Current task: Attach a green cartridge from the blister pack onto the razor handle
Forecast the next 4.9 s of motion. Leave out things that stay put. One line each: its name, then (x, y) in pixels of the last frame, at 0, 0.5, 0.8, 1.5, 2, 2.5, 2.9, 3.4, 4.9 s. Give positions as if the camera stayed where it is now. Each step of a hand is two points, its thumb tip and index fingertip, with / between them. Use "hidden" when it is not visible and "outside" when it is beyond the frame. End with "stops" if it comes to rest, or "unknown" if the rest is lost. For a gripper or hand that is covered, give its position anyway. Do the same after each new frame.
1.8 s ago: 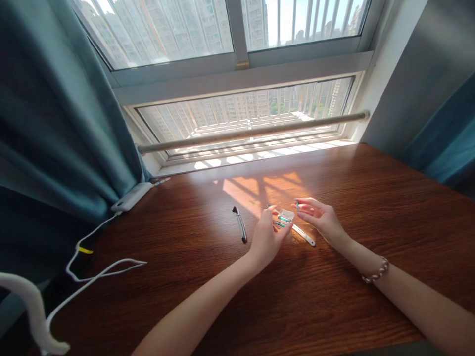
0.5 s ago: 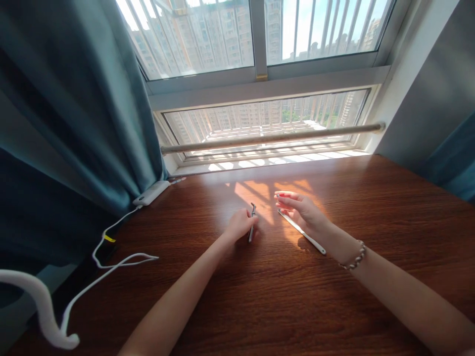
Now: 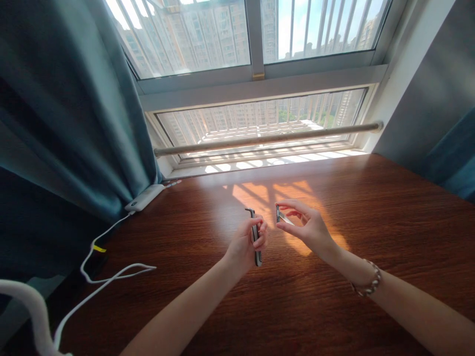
green razor cartridge: (278, 214) (271, 228) (272, 228) (278, 215) (272, 221) (272, 225) (270, 225) (267, 229) (273, 224)
left hand: (262, 219)/(263, 226) (271, 225)/(260, 242) (271, 226)/(258, 246) (258, 215)/(270, 218) (262, 216)/(273, 232) (266, 221)/(274, 229) (261, 217)/(274, 228) (264, 220)/(273, 224) (270, 223)/(277, 225)
right hand: (278, 225)/(277, 206) (272, 241)/(269, 217) (272, 240)/(271, 217) (277, 226)/(277, 206) (274, 236)/(270, 211) (280, 231)/(265, 224) (282, 226)/(265, 221) (280, 224)/(269, 218) (271, 236)/(271, 218)

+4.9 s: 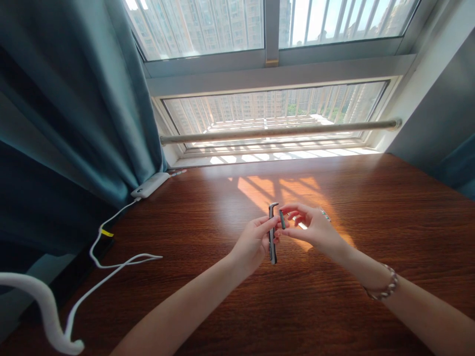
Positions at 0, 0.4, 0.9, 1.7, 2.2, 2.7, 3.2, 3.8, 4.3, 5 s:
green razor cartridge: (282, 220) (280, 222) (289, 207) (291, 211) (290, 212) (290, 211) (291, 213) stops
left hand: (280, 218)/(287, 220) (281, 219)/(286, 223) (273, 211)/(289, 228) (281, 221)/(290, 239) (283, 222)/(288, 239) (284, 222)/(288, 240) (284, 224)/(288, 241) (288, 226)/(290, 243) stops
right hand: (281, 232)/(280, 213) (282, 234)/(279, 214) (293, 218)/(285, 203) (299, 222)/(285, 206) (297, 222)/(284, 206) (297, 222)/(284, 206) (298, 223)/(285, 207) (299, 225)/(285, 207) (297, 226)/(285, 207) (294, 226)/(283, 209)

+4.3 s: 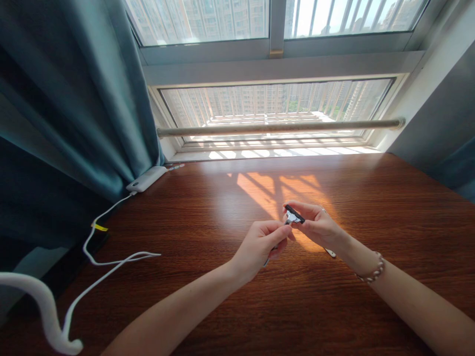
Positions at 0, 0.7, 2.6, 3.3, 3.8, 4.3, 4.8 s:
grey and black razor handle: (278, 239) (276, 240) (266, 225) (272, 232) stops
green razor cartridge: (295, 214) (293, 214) (273, 200) (281, 211) (274, 205) (275, 205) (283, 210)
left hand: (291, 225)/(294, 243) (291, 227)/(292, 240) (272, 211)/(280, 215) (281, 223)/(278, 227) (278, 217)/(283, 222) (278, 215)/(282, 221) (283, 222)/(282, 226)
right hand: (300, 225)/(288, 205) (297, 225)/(285, 207) (283, 266)/(290, 277) unknown

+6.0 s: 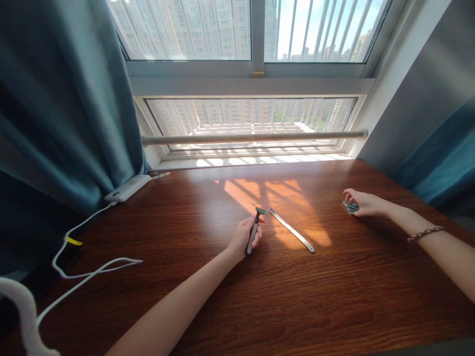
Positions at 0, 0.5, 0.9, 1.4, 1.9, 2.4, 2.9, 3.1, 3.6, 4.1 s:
grey and black razor handle: (253, 232) (253, 232) (253, 232) (254, 232) (253, 231) (253, 231) (253, 231) (256, 235) (267, 239) (300, 217)
green razor cartridge: (261, 211) (259, 210) (259, 210) (259, 210) (257, 209) (257, 209) (257, 209) (256, 210) (257, 216) (288, 197)
long metal tweezers: (292, 230) (292, 230) (292, 230) (300, 218) (347, 209) (352, 211) stops
left hand: (256, 215)/(265, 221) (254, 214)/(263, 222) (255, 215)/(264, 222) (254, 215)/(263, 222) (255, 215)/(263, 221) (255, 215)/(262, 221) (255, 214)/(261, 221) (258, 217)/(259, 224) (264, 225)/(267, 231) (269, 230)/(275, 229)
right hand: (355, 212)/(344, 197) (362, 208)/(343, 194) (333, 209)/(327, 203) (306, 223)/(305, 225) (348, 213)/(349, 213) (349, 207)/(366, 199) (345, 208)/(361, 199) (304, 233)/(302, 228) (272, 258)/(270, 255) (306, 230)/(303, 226)

